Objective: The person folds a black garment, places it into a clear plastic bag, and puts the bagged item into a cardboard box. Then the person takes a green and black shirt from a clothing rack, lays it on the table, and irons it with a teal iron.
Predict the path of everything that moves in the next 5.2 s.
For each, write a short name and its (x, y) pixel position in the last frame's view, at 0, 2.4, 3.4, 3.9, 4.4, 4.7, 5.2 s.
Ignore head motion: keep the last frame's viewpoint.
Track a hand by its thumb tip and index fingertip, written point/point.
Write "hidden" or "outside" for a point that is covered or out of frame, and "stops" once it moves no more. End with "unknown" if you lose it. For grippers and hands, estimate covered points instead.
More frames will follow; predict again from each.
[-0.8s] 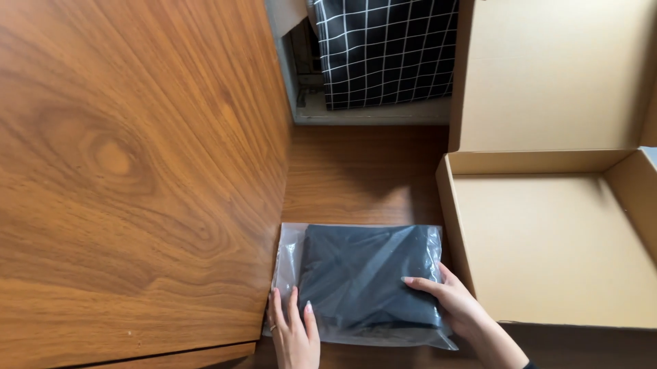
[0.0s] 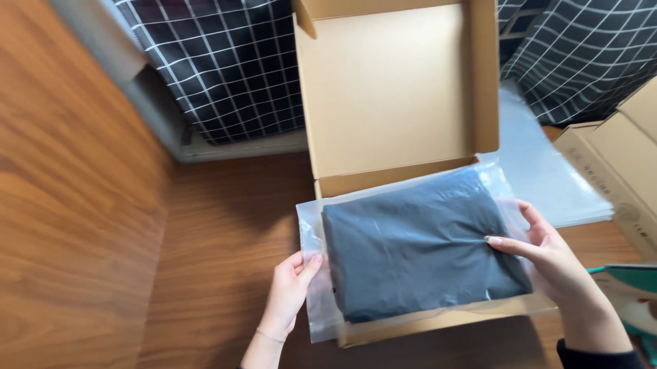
cardboard mailer box: (406, 172) (331, 271) (348, 231) (342, 231) (358, 244) (339, 234) (347, 305)
left hand: (320, 259)/(327, 255) outside (195, 307)/(168, 291) (139, 305)/(152, 340) outside/(136, 268) (172, 302)/(161, 259) outside
right hand: (491, 243)/(495, 206) (454, 274)/(446, 263) (501, 184)/(477, 173) (503, 157)/(488, 175) (562, 139)/(471, 138) (474, 166)/(454, 133) (492, 245)/(465, 186)

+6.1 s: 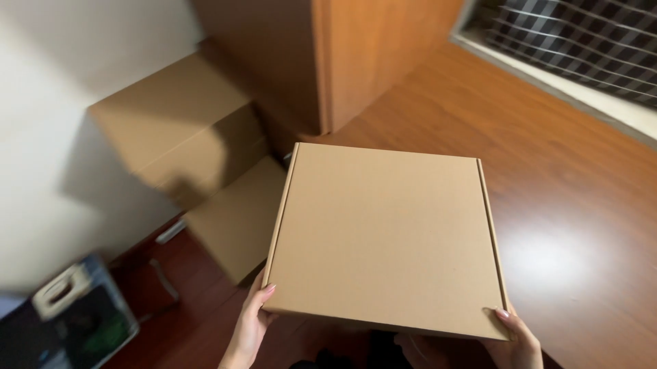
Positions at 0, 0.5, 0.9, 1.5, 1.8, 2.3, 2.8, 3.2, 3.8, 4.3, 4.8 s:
cardboard mailer box: (385, 241) (249, 284) (250, 244) (250, 205) (249, 208) (240, 189) (240, 189) (240, 189) hidden hidden hidden
left hand: (272, 288)/(279, 261) outside/(166, 366) (191, 316)/(192, 306) (223, 267)/(210, 270) (226, 260)/(212, 270) (223, 201)/(222, 190) (265, 213)/(274, 206) (341, 281)/(355, 283) outside unknown
right hand: (499, 311)/(486, 297) (350, 258)/(338, 249) (310, 204)/(308, 213) (308, 181)/(313, 183) (303, 183)/(309, 180) (314, 182)/(311, 178) outside outside unknown

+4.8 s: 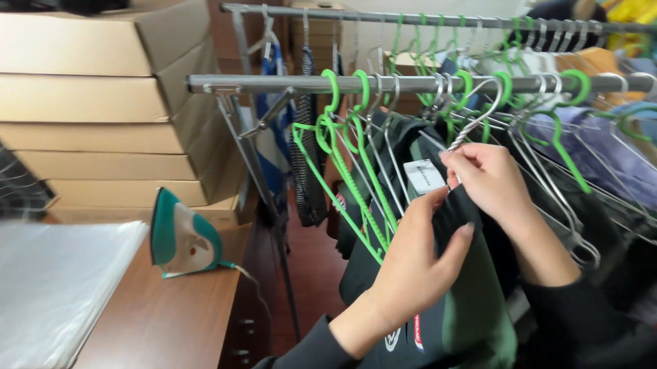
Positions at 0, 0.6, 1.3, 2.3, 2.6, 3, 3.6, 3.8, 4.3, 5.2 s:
green and black shirt: (452, 297) (409, 309) (377, 324) (315, 353) (326, 351) (357, 364) outside outside outside outside
silver wire hanger: (457, 156) (451, 224) (477, 220) (414, 189) (414, 189) (414, 189) (414, 189) (414, 189) hidden hidden
left hand: (464, 229)/(446, 192) (469, 337)/(474, 328) (374, 285)/(366, 277) (292, 317)/(285, 302) (298, 340)/(279, 309) outside outside outside unknown
right hand: (445, 154)/(452, 183) (430, 171)/(443, 194) (422, 172)/(427, 187) (339, 346)/(345, 299) (350, 300)/(339, 299) (378, 315)/(367, 325) (462, 330)/(452, 338) (443, 347)/(427, 341) (373, 327)/(355, 325) (190, 218)/(194, 216)

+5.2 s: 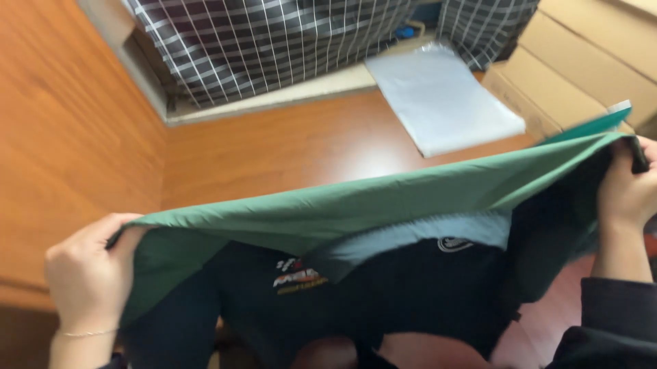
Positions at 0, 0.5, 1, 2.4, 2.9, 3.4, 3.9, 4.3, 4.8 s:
green and black shirt: (375, 272) (360, 150) (347, 148) (347, 148) (346, 144) (359, 172) stops
left hand: (149, 221)/(143, 219) (200, 97)/(189, 106) (238, 113)/(227, 130) (309, 109)/(299, 127) (317, 86)/(322, 96) (334, 111)/(325, 103) (304, 256)/(288, 239) (317, 231)/(296, 208) (229, 199)/(226, 194)
right hand: (619, 141)/(621, 143) (473, 39)/(487, 42) (404, 76)/(421, 84) (360, 94)/(370, 89) (353, 86)/(361, 83) (364, 114)/(364, 104) (420, 189)/(426, 167) (428, 193)/(437, 171) (364, 194)/(367, 174)

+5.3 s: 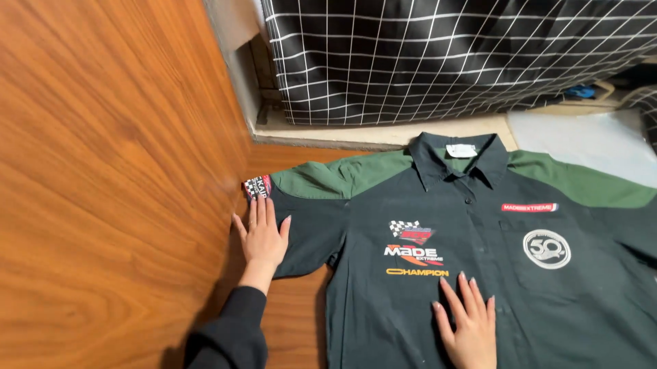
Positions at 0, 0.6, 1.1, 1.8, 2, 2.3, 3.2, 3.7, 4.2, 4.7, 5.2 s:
teal and white iron: outside outside outside outside outside outside (404, 321) (288, 234) (314, 209) (318, 215) (272, 246)
left hand: (288, 218)/(267, 199) (334, 262)/(320, 236) (348, 288)/(334, 275) (349, 286)/(340, 267) (442, 338)/(433, 311) (452, 351)/(443, 320) (287, 324)/(293, 307) (267, 246)/(258, 218) (269, 253)/(259, 223) (287, 199)/(291, 196) (277, 217)/(280, 234)
right hand: (437, 308)/(443, 282) (431, 303)/(437, 277) outside outside outside outside (388, 312)/(401, 331) (260, 207)/(275, 219) (304, 174)/(309, 192) (369, 242)/(377, 228) (368, 267)/(379, 244)

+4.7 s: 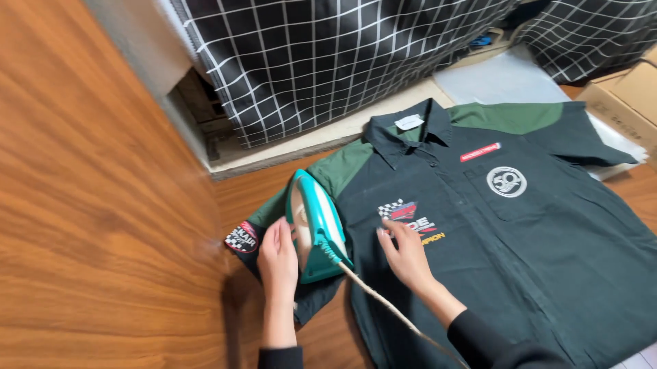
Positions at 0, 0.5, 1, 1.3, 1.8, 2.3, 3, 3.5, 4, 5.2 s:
teal and white iron: (315, 228) (291, 278) (346, 251) (382, 216) (401, 167) (443, 161) (412, 181) (371, 197) (376, 214) (476, 259)
left hand: (287, 226)/(285, 221) (288, 248)/(296, 263) (340, 223)/(364, 239) (324, 223)/(310, 211) (316, 229)/(296, 212) (349, 188)/(339, 185) (416, 150)/(419, 164) (344, 234)/(333, 228) (307, 235)/(301, 223) (370, 295)/(357, 268)
right hand: (378, 234)/(378, 218) (385, 257)/(386, 232) (360, 256)/(353, 219) (382, 201)/(374, 177) (398, 154)/(396, 133) (478, 136)/(464, 134) (482, 179)/(465, 179) (462, 167)/(460, 159) (373, 198)/(372, 181) (489, 248)/(480, 225)

